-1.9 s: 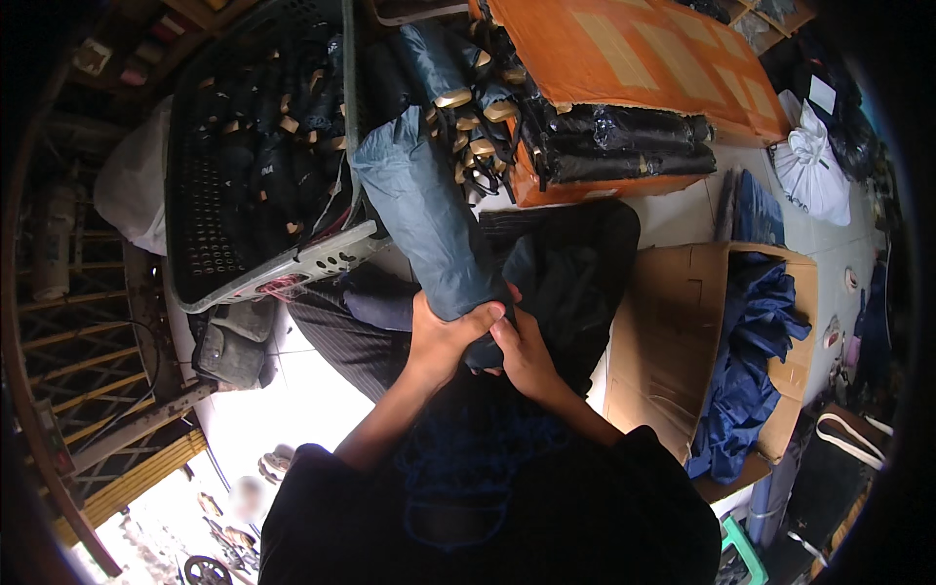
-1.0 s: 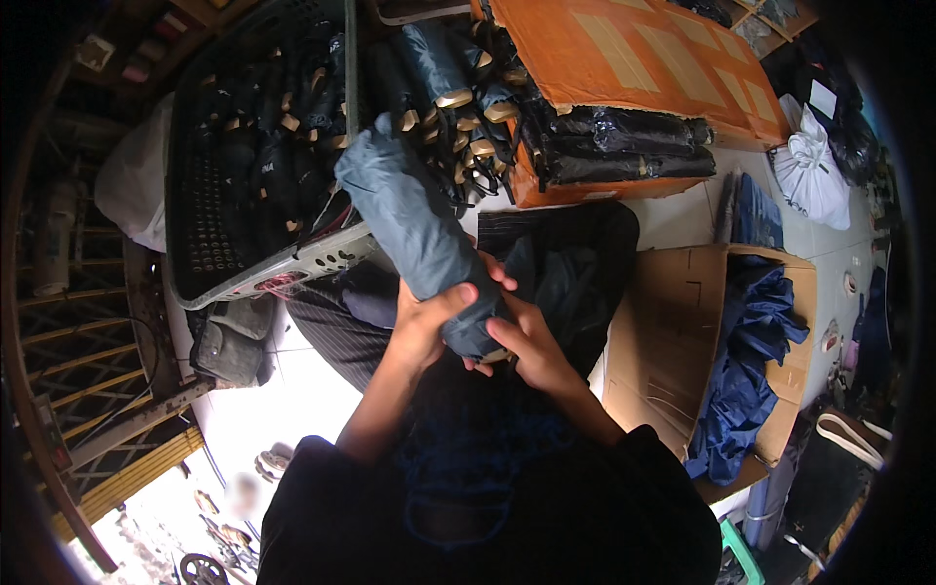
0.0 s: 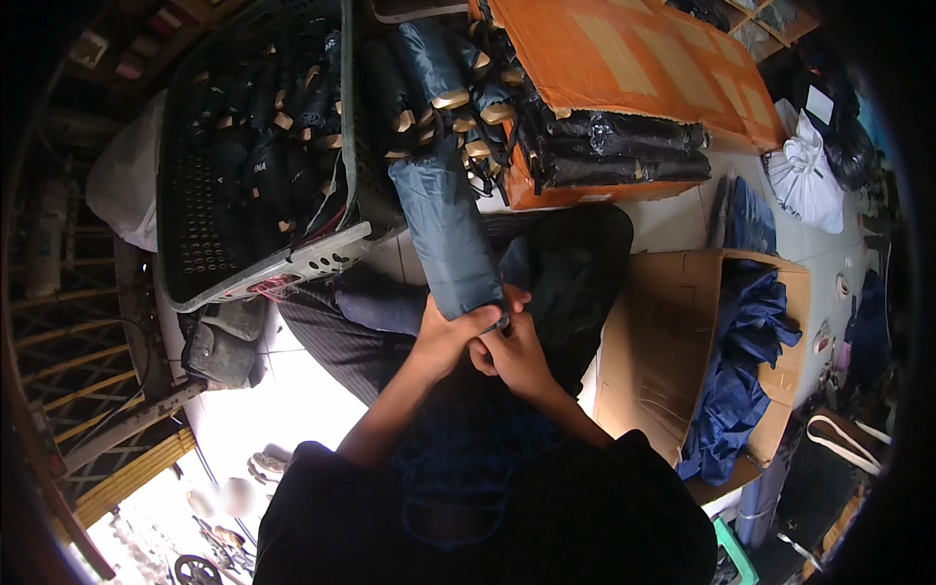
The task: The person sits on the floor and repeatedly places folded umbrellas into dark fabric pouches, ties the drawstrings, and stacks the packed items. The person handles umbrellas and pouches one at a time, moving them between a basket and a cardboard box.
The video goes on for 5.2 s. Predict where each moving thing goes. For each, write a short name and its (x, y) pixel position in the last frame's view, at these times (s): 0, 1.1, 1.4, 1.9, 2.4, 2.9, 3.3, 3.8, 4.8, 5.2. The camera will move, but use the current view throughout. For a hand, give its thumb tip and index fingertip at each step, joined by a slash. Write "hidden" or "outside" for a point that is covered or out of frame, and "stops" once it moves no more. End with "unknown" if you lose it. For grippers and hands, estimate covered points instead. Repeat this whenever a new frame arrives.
folded umbrella in blue-grey pouch: (446, 238) (468, 20) (484, 68) (485, 93) stops
blue-grey fabric pouch: hidden hidden hidden (502, 277) (468, 271) (441, 281) (443, 291) (433, 302) (436, 310) (469, 276)
left hand: (491, 308)/(495, 274) (457, 290)/(462, 280) (477, 301)/(472, 278) (459, 276)/(467, 270) (407, 282)/(424, 276) (434, 279)/(425, 278) (439, 296)/(425, 282) (426, 282)/(426, 272) (410, 277)/(405, 285) (325, 243)/(314, 229)
right hand: (471, 315)/(473, 321) (471, 28)/(486, 32) (475, 56)/(479, 55) (534, 238)/(531, 238) (482, 243)/(499, 252) (445, 282)/(457, 266) (451, 300)/(453, 277) (448, 273)/(459, 250) (439, 285)/(447, 285) (478, 244)/(468, 243)

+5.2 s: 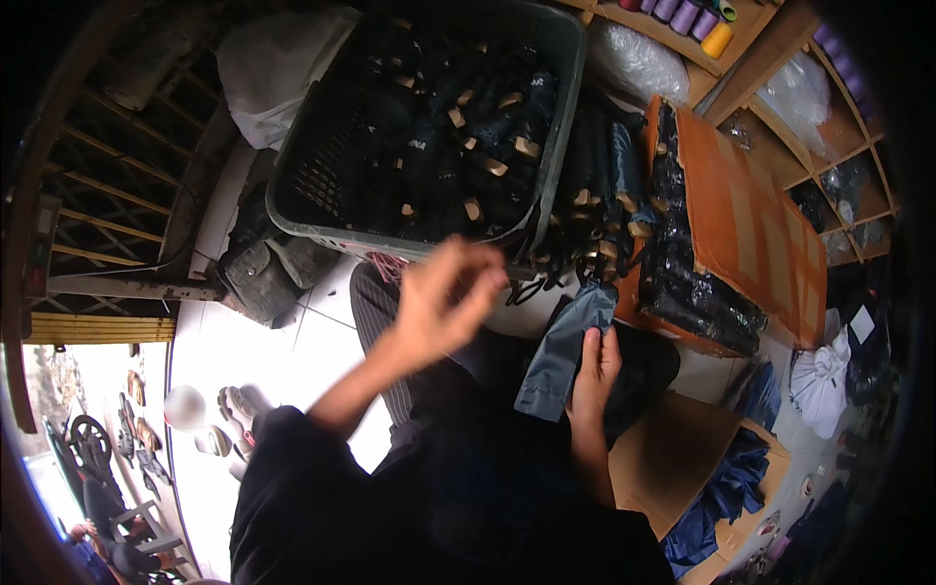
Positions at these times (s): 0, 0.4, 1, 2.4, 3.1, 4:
blue-grey fabric pouch: (565, 351) (559, 349) (593, 325) (576, 369) (548, 335) (571, 314)
folded dark umbrella with white lettering: hidden hidden (402, 156) (612, 345) (556, 410) (566, 391)
left hand: (496, 267)/(492, 249) (413, 159)/(435, 156) (374, 172)/(404, 131) (536, 336)/(552, 326) (541, 362)/(548, 353) (543, 368)/(547, 363)
right hand: (586, 329)/(578, 324) (586, 332)/(577, 330) (618, 329)/(639, 307) (648, 347)/(589, 323) (567, 416)/(553, 404) (554, 421)/(581, 372)

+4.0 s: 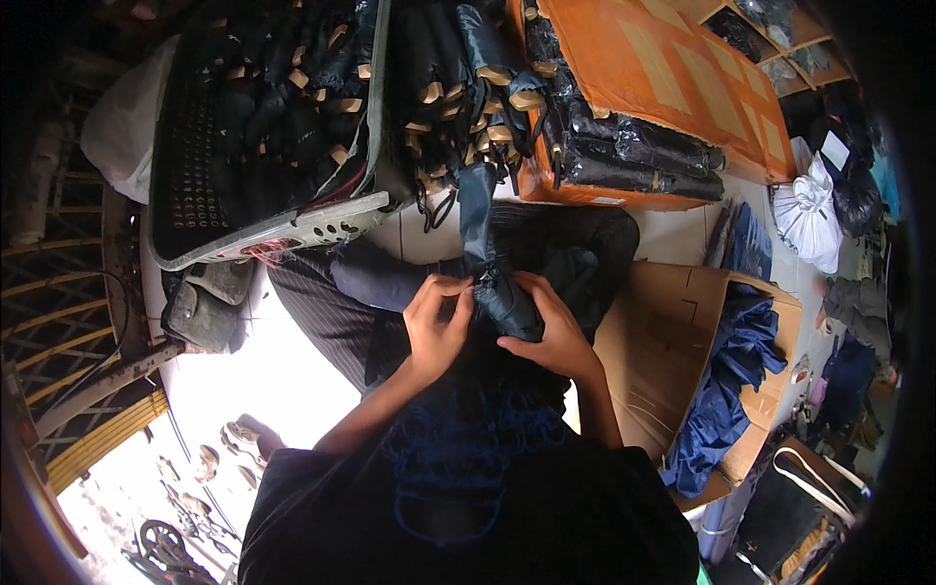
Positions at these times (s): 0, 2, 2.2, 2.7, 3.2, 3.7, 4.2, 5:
blue-grey fabric pouch: (477, 219) (459, 214) (473, 208) (443, 204) (446, 220) (443, 199) (421, 195) (390, 235)
folded dark umbrella with white lettering: (506, 304) (501, 322) (500, 318) (486, 308) (485, 318) (482, 304) (469, 309) (454, 288)
left hand: (466, 288)/(467, 282) (481, 311)/(487, 272) (481, 301)/(484, 268) (467, 247)/(482, 237) (463, 288)/(472, 277) (467, 267)/(468, 253) (480, 278)/(485, 237) (453, 268)/(443, 243)
right hand: (504, 341)/(517, 277) (500, 360)/(495, 283) (501, 343)/(505, 274) (491, 336)/(497, 276) (493, 349)/(495, 282) (498, 314)/(485, 304) (472, 349)/(468, 321) (461, 328)/(489, 249)

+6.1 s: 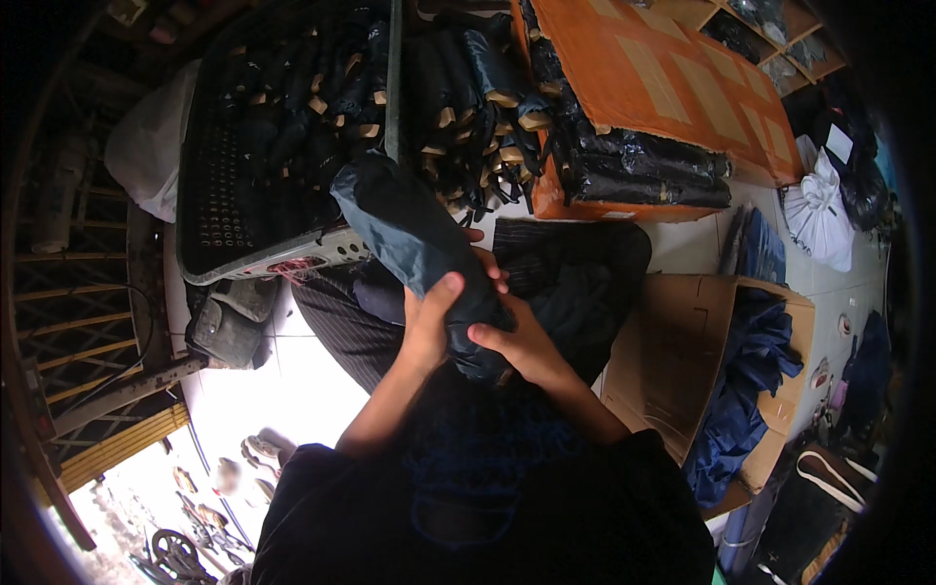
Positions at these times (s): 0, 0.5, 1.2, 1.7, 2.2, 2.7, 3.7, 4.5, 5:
blue-grey fabric pouch: (401, 231) (407, 236) (448, 218) (484, 200) (507, 209) (512, 230) (513, 214) (474, 227) (438, 204)
folded dark umbrella with white lettering: (461, 307) (464, 300) (484, 302) (512, 293) (513, 297) (521, 306) (522, 302) (497, 303) (478, 284)
left hand: (453, 276)/(473, 239) (451, 281)/(487, 257) (472, 298)/(479, 283) (504, 287)/(507, 279) (493, 274)/(499, 265) (511, 301)/(512, 282) (504, 294)/(504, 281) (478, 285)/(478, 273) (480, 250)/(484, 237)
right hand: (466, 330)/(464, 293) (465, 315)/(473, 273) (500, 289)/(487, 280) (510, 294)/(520, 273) (522, 281)/(516, 270) (528, 294)/(527, 283) (515, 288)/(533, 271) (492, 288)/(509, 275) (492, 315)/(495, 269)

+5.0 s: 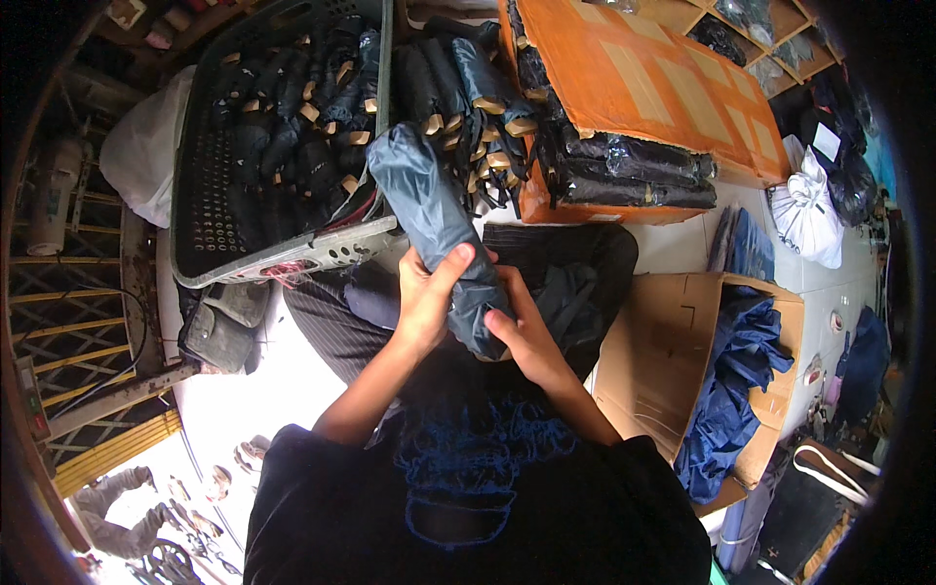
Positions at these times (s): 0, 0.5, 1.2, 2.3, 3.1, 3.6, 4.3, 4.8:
blue-grey fabric pouch: (426, 208) (429, 222) (436, 210) (466, 210) (467, 215) (482, 205) (491, 213) (484, 205)
folded dark umbrella with white lettering: (465, 285) (462, 289) (477, 282) (497, 279) (493, 276) (499, 270) (501, 262) (496, 255)
left hand: (467, 251)/(471, 239) (488, 290)/(488, 261) (462, 283)/(461, 268) (484, 262)/(489, 247) (474, 261)/(479, 248) (483, 266)/(472, 251) (472, 262)/(479, 251) (477, 287)/(485, 269)
right hand: (479, 315)/(482, 271) (477, 316)/(482, 290) (476, 288)/(497, 277) (512, 265)/(499, 277) (504, 270)/(494, 282) (521, 264)/(498, 273) (509, 260)/(503, 260) (505, 265)/(501, 267)

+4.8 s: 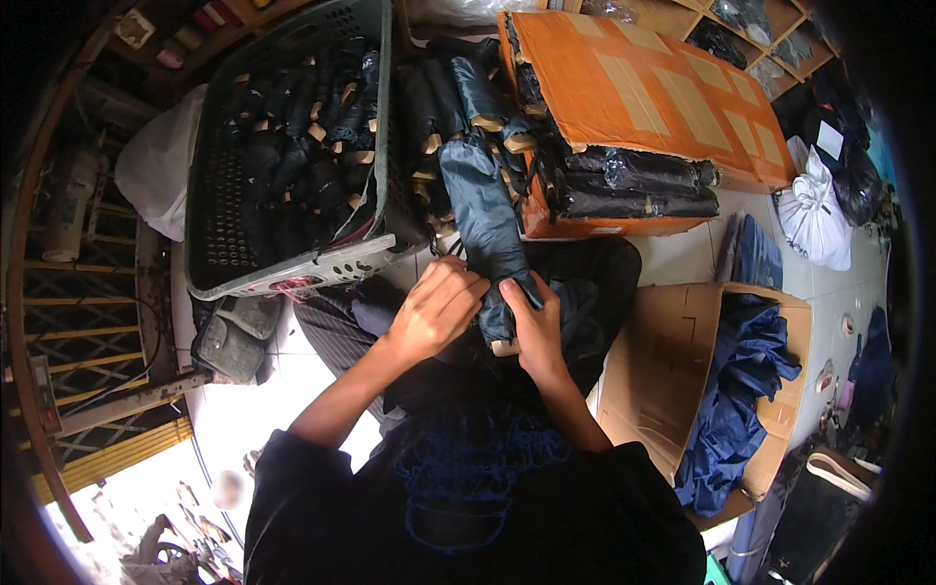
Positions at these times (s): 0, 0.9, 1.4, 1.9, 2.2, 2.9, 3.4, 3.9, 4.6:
blue-grey fabric pouch: (483, 222) (433, 224) (441, 233) (423, 233) (452, 220) (435, 249) (461, 244) (445, 237) (437, 231)
folded dark umbrella with white lettering: (494, 271) (451, 264) (455, 264) (440, 259) (461, 250) (443, 264) (466, 256) (449, 249) (441, 241)
left hand: (476, 302)/(482, 285) (444, 260)/(462, 219) (505, 300)/(497, 257) (482, 290)/(479, 254) (518, 297)/(510, 275) (494, 315)/(486, 292) (517, 314)/(511, 297) (486, 288)/(490, 277) (480, 284)/(490, 272)
right hand: (504, 281)/(501, 283) (489, 306)/(483, 277) (489, 306)/(476, 315) (479, 323)/(463, 296) (482, 319)/(474, 326) (468, 320)/(476, 294) (474, 328)/(474, 314) (469, 317)/(465, 282) (468, 295)/(480, 276)

